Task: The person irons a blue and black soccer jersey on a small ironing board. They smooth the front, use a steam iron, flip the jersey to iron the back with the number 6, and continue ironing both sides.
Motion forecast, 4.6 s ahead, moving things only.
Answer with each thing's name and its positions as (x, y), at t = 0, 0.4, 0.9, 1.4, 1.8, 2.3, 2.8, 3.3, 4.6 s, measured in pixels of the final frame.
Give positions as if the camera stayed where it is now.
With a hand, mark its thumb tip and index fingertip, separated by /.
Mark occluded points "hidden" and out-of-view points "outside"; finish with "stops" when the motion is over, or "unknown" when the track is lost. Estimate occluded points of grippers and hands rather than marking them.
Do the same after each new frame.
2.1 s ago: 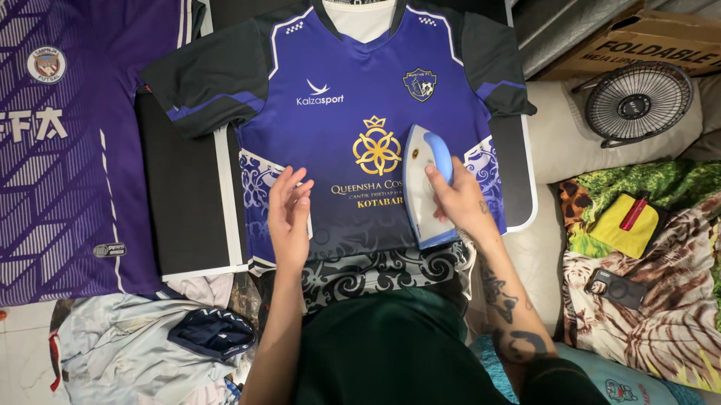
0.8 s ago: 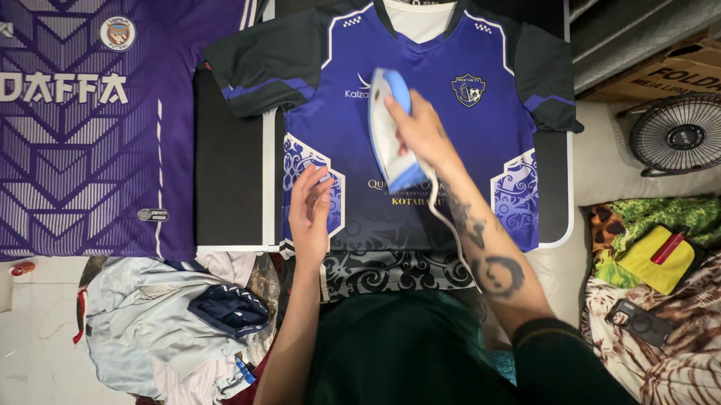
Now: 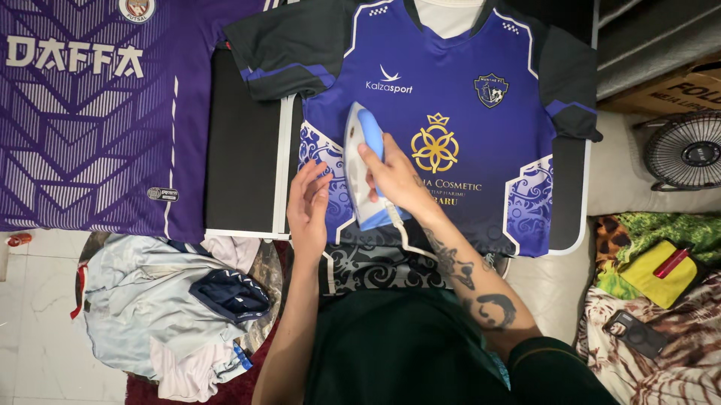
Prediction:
white and blue iron: (368, 166) (362, 95) (354, 154) (365, 119) (375, 118) (398, 159) (412, 125) (429, 180) (496, 143)
left hand: (323, 191)/(312, 161) (316, 192)/(305, 165) (314, 190)/(305, 166) (324, 189)/(320, 165) (329, 189)/(326, 166) (350, 190)/(349, 169) (350, 194)/(350, 172) (356, 196)/(356, 173) (373, 196)/(376, 175)
right hand: (361, 146)/(367, 152) (357, 56)/(363, 72) (348, 133)/(357, 136) (360, 88)/(368, 97) (371, 88)/(379, 95) (397, 135)/(401, 138) (413, 91)/(417, 104) (430, 159)/(432, 165) (508, 111)/(506, 123)

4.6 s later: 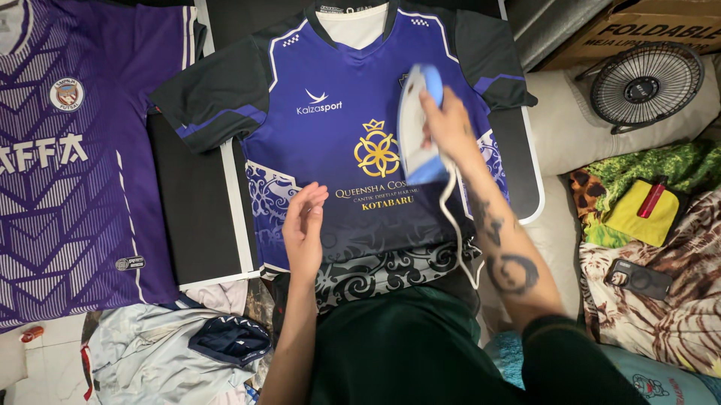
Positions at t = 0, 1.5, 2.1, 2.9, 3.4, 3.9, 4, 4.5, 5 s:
white and blue iron: (424, 125) (596, 167) (578, 197) (583, 183) stops
blue and black soccer jersey: (370, 154) (370, 154) (370, 154) (370, 154) (370, 154) (370, 154) (370, 154) (367, 139) (358, 132)
left hand: (318, 207)/(316, 186) (325, 212)/(326, 192) (329, 216)/(328, 197) (311, 212)/(311, 196) (455, 103)/(458, 87) (505, 106)/(506, 74) (501, 104)/(504, 76) (506, 62)/(510, 39) outside
right hand: (423, 94)/(428, 104) (586, 196)/(596, 187) (558, 222)/(561, 207) (528, 233)/(565, 226) (506, 241)/(526, 242) (497, 229)/(510, 223) (495, 230)/(505, 226) (482, 229)/(492, 231) (476, 229)/(483, 222)

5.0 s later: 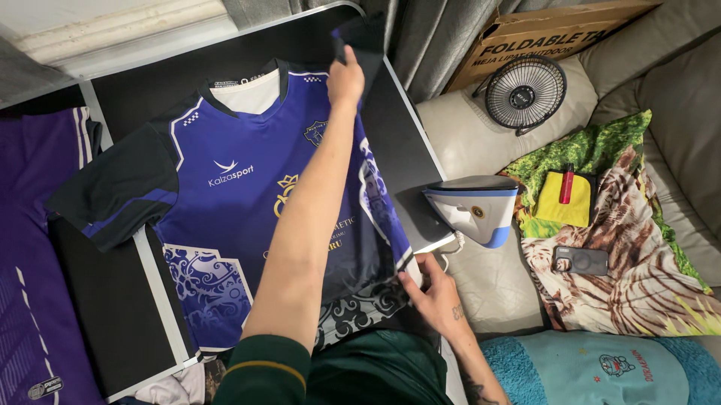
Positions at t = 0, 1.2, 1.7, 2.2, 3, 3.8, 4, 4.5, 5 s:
blue and black soccer jersey: (276, 200) (386, 151) (382, 111) (325, 134) (298, 165) (293, 172) (297, 177) (296, 181) (296, 185)
right hand: (404, 274)/(410, 264) (437, 269)/(423, 229) (371, 257)/(351, 208) (293, 262)/(276, 217) (231, 331)/(228, 285) (403, 233)/(420, 225) (417, 224)/(428, 222) (421, 250)/(431, 222) (440, 261)/(438, 248)

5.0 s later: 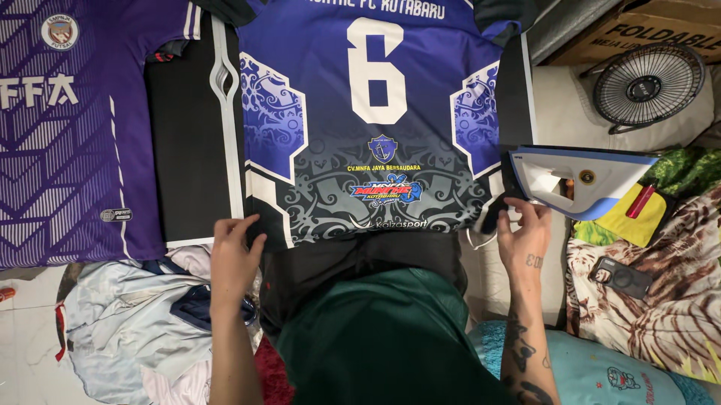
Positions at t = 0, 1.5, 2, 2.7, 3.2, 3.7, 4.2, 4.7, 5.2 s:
blue and black soccer jersey: (375, 104) (381, 104) (381, 104) (381, 104) (381, 104) (381, 104) (388, 103) (388, 93) (387, 87)
left hand: (262, 235)/(256, 217) (309, 86)/(293, 56) (303, 94)/(285, 63) (297, 31)/(288, 2) outside outside outside stops
right hand: (499, 213)/(503, 199) (452, 73)/(474, 45) (438, 86)/(463, 55) (474, 15)/(478, 4) outside outside outside outside outside

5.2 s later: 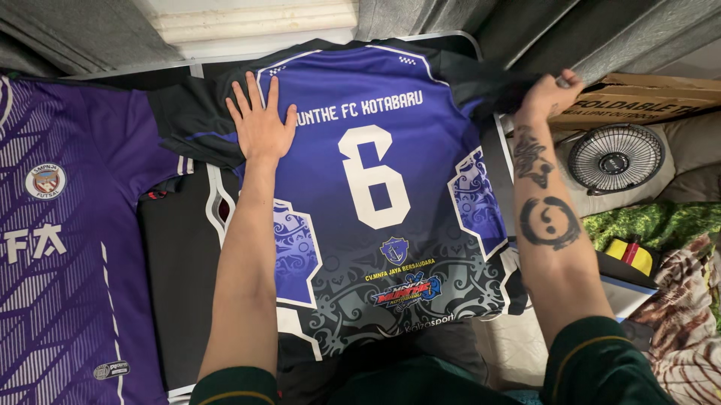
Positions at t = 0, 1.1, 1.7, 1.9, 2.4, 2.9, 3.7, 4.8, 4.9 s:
blue and black soccer jersey: (377, 191) (371, 188) (371, 184) (372, 206) stops
left hand: (293, 106)/(271, 76) (288, 102)/(267, 72) (289, 102)/(268, 73) (289, 105)/(267, 76) (294, 114)/(279, 90) (305, 162)/(283, 129) (333, 103)/(320, 66) (324, 174)/(300, 145) (303, 184)/(276, 157)
right hand: (545, 68)/(563, 59) (465, 91)/(492, 86) (469, 101)/(491, 92) (434, 87)/(448, 63) (393, 111)/(412, 80) (388, 145)/(410, 111) (369, 87)/(387, 49) (388, 148)/(397, 117) (406, 147)/(422, 119)

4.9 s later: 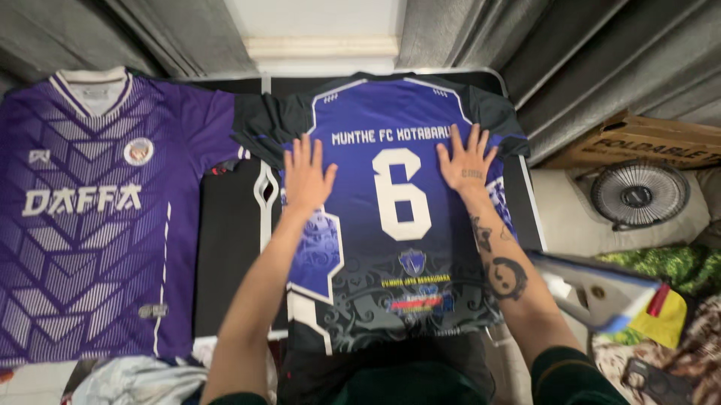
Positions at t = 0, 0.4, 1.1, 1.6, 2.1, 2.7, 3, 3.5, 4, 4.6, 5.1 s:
white and blue iron: (593, 292) (593, 292) (593, 292) (611, 293) (666, 346) (605, 287) (595, 281) (604, 275) (510, 252) (499, 227) (455, 217)
left hand: (338, 166)/(318, 140) (353, 253)/(332, 221) (304, 328)/(281, 297) (350, 317)/(344, 289) (503, 203)/(504, 192) (514, 226)/(511, 188) (529, 240)/(513, 191) (520, 241)/(529, 212) (377, 229)/(364, 199) (352, 244)/(335, 216) (329, 271)/(309, 240)
right hand: (434, 146)/(452, 124) (384, 242)/(393, 212) (475, 331)/(495, 316) (612, 311)/(615, 303) (688, 371)/(679, 364) (620, 295)/(613, 293) (612, 287)/(606, 286) (633, 284)/(619, 282) (522, 232)/(514, 236) (507, 196)/(503, 211) (456, 185)/(454, 198)

